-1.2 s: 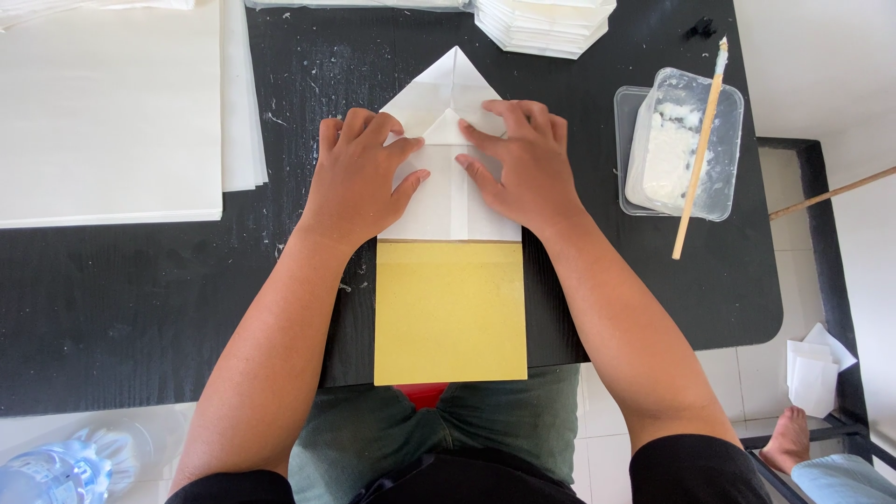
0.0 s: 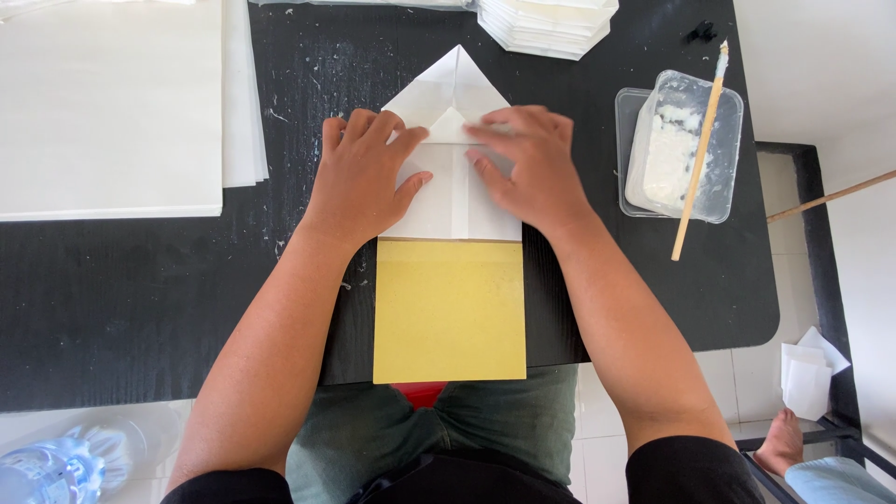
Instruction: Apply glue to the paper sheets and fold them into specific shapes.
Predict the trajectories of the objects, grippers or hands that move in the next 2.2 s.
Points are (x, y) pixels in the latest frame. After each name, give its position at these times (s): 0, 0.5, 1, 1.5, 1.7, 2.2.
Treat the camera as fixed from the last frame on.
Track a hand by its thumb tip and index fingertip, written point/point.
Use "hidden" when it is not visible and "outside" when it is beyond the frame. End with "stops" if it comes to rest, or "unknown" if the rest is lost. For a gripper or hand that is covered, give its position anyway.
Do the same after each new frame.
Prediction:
right hand: (479, 152)/(470, 139) (455, 166)/(447, 143) (454, 164)/(448, 136) (452, 155)/(447, 120) (466, 149)/(464, 108) (474, 153)/(463, 127)

